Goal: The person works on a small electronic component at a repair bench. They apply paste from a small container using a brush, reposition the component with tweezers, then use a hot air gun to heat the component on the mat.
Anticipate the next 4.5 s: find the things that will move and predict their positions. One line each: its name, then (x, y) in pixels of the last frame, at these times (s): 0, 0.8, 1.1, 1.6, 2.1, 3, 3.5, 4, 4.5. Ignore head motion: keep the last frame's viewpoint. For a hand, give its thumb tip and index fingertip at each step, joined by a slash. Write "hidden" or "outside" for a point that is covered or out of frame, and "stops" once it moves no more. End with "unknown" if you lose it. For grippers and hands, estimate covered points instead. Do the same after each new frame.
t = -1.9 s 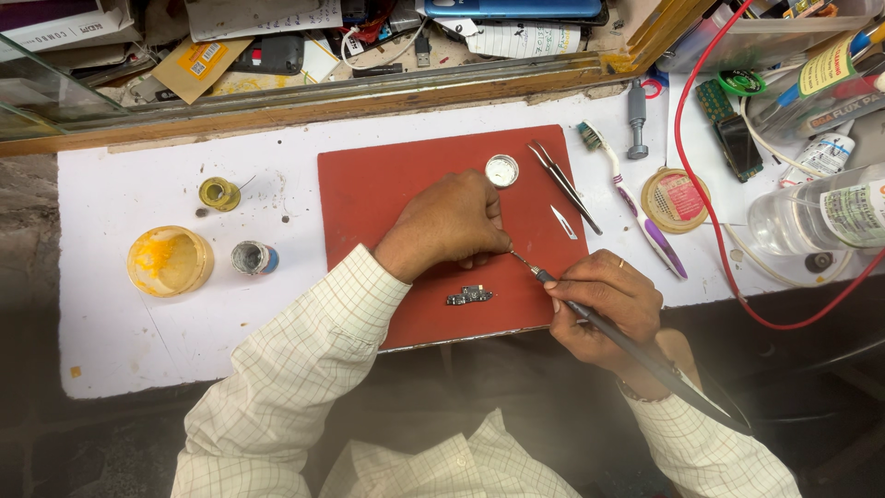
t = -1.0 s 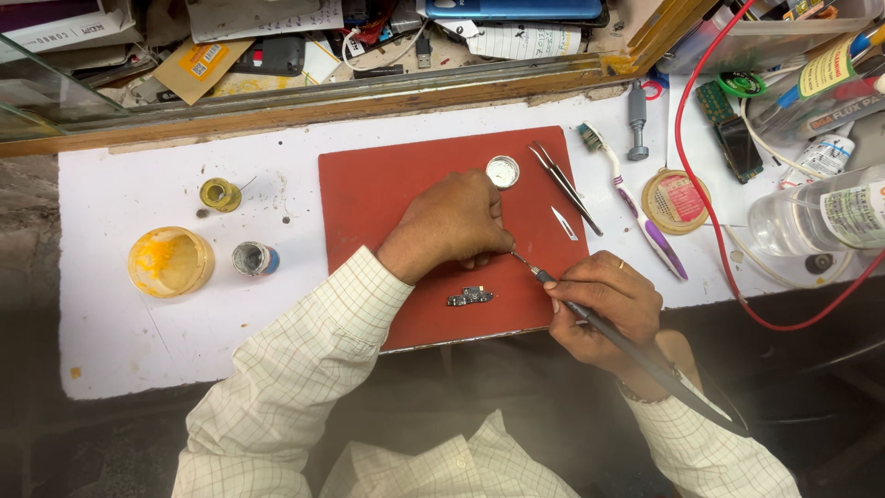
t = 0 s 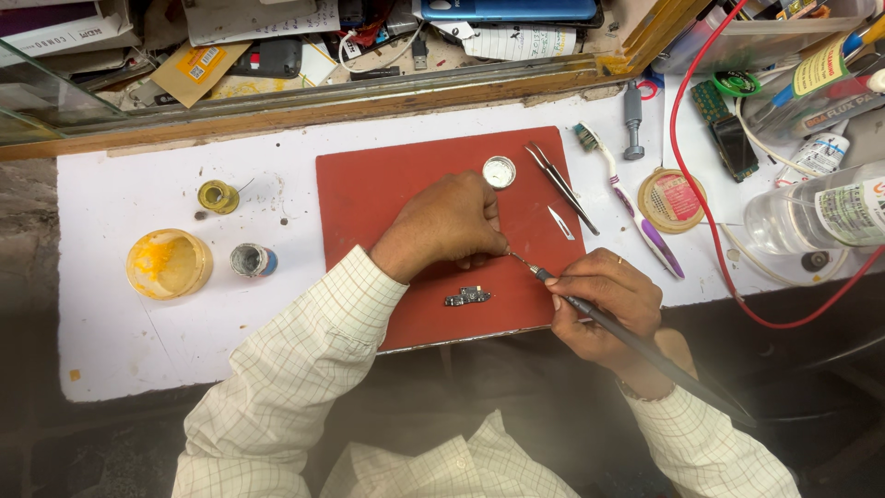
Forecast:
soldering iron: (619, 333) (619, 333) (619, 333) (623, 334) (622, 334) (621, 333) (624, 335) (640, 329) (825, 424)
right hand: (559, 292)/(558, 282) (560, 293)/(559, 283) (559, 292)/(558, 282) (560, 292)/(560, 282) (560, 292)/(559, 282) (559, 294)/(556, 285) (561, 295)/(560, 285) (575, 292)/(578, 281) (774, 389)/(787, 383)

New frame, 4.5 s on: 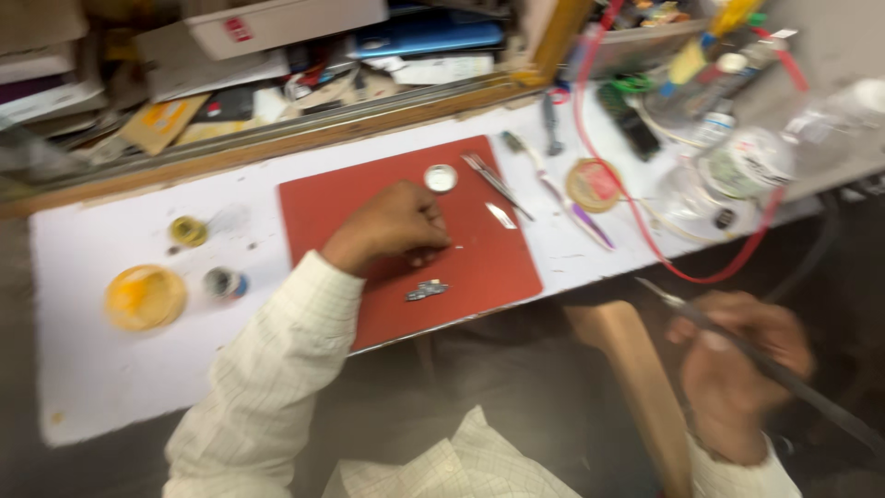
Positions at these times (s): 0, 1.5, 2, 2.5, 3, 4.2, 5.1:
soldering iron: (754, 356) outside outside hidden hidden hidden hidden
left hand: (444, 239)/(435, 239) (416, 216)/(410, 226) (421, 212)/(415, 223) (429, 208)/(424, 218) (402, 271)/(398, 265) (379, 340)/(367, 337) (382, 340)/(370, 342)
right hand: (709, 334)/(717, 326) outside outside unknown

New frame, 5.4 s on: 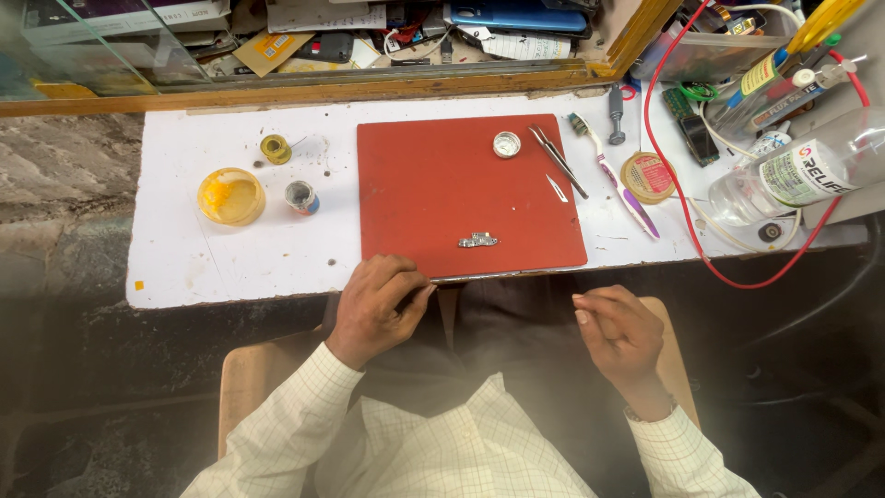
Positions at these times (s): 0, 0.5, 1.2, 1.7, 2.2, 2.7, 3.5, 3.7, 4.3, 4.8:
curved metal tweezers: (559, 162) (559, 162) (559, 160) (617, 184) (568, 211) (566, 218) (517, 204) (524, 202) (527, 208) (527, 218)
left hand: (428, 287)/(421, 284) (429, 289)/(422, 284) (429, 291)/(424, 285) (432, 293)/(424, 286) (433, 325)/(426, 311) stops
right hand: (581, 307)/(582, 298) (615, 257)/(618, 242) (556, 167)/(568, 162) (621, 201)/(623, 191) (557, 222)/(561, 200) (545, 221)/(551, 208) (526, 207)/(523, 197) (529, 207)/(526, 197) (528, 217)/(524, 202) (525, 224)/(524, 216)

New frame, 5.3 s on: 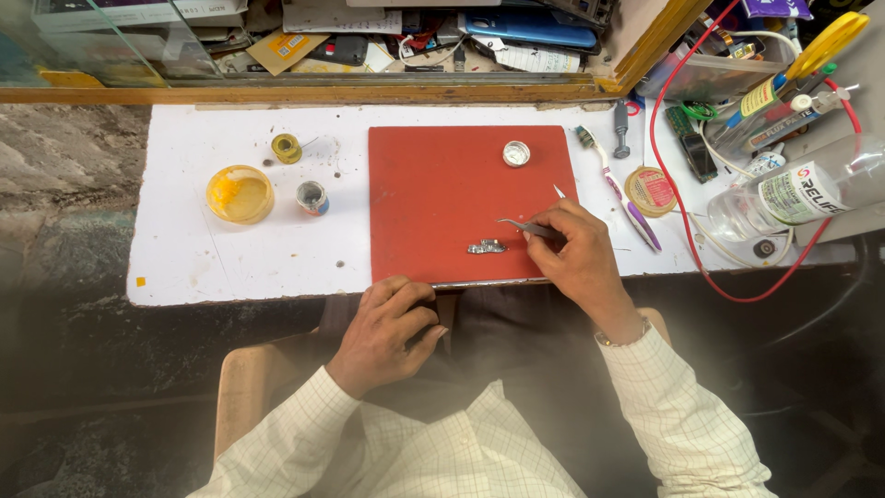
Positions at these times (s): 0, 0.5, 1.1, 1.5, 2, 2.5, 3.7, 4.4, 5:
curved metal tweezers: (534, 228) (527, 233) (532, 232) (555, 226) (555, 237) (553, 239) (584, 224) (588, 221) (587, 230)
right hand: (532, 234)/(532, 226) (530, 239)/(525, 225) (533, 238)/(531, 228) (552, 239)/(550, 223) (565, 246)/(561, 228) (562, 246)/(558, 230) (601, 226)/(582, 223) (602, 224)/(586, 219) (596, 234)/(588, 226)

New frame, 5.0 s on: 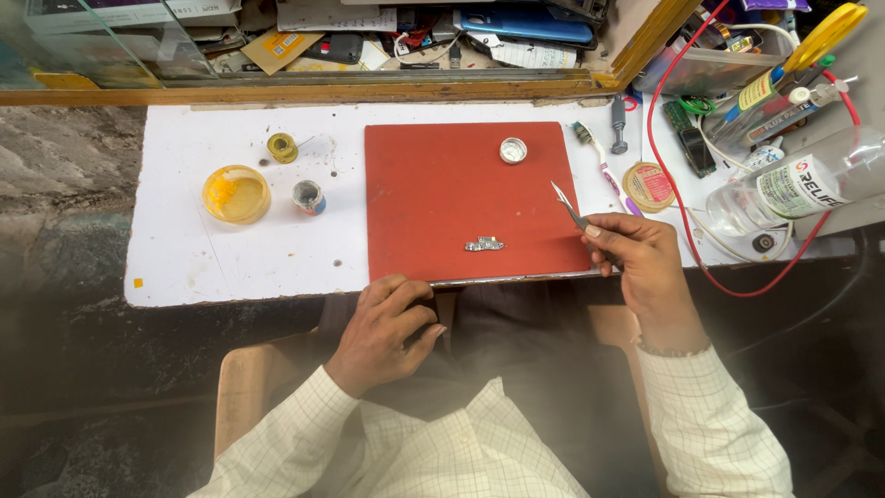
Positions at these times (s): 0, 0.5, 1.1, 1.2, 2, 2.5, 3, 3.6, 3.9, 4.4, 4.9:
curved metal tweezers: (585, 227) (570, 206) (539, 199) (538, 200) (548, 188) (552, 230) (555, 244) (556, 248) (566, 237) (582, 237) (572, 262)
right hand: (593, 231)/(585, 223) (581, 211)/(572, 200) (570, 192)/(540, 193) (569, 193)/(540, 192) (572, 180)/(552, 175) (549, 239)/(546, 220) (556, 245)/(532, 223) (554, 250)/(531, 227) (562, 244)/(539, 222) (577, 245)/(573, 228) (569, 262)/(577, 251)

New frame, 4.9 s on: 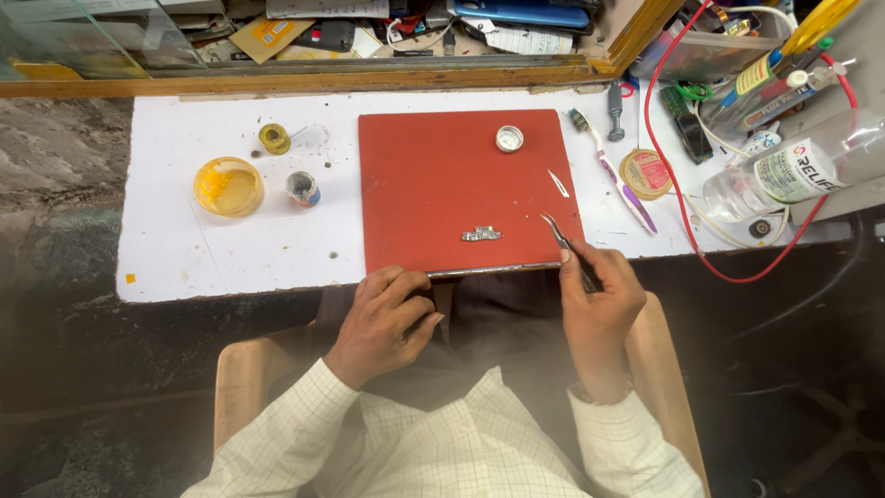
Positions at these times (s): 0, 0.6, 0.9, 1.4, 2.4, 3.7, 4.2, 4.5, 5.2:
curved metal tweezers: (568, 250) (548, 255) (545, 253) (545, 253) (546, 251) (568, 248) (558, 254) (559, 255) (602, 278)
left hand: (435, 319)/(426, 312) (435, 319)/(427, 312) (435, 320)/(425, 314) (436, 321)/(426, 314) (435, 321)/(425, 313) (440, 312)/(429, 307) (463, 248)/(454, 234) (468, 243)/(459, 236) (432, 230)/(414, 210)
right hand: (566, 251)/(573, 239) (544, 256)/(554, 246) (543, 255)/(551, 247) (543, 255)/(550, 247) (543, 253)/(551, 245) (569, 250)/(575, 244) (555, 255)/(564, 247) (555, 257)/(563, 251) (600, 295)/(613, 276)

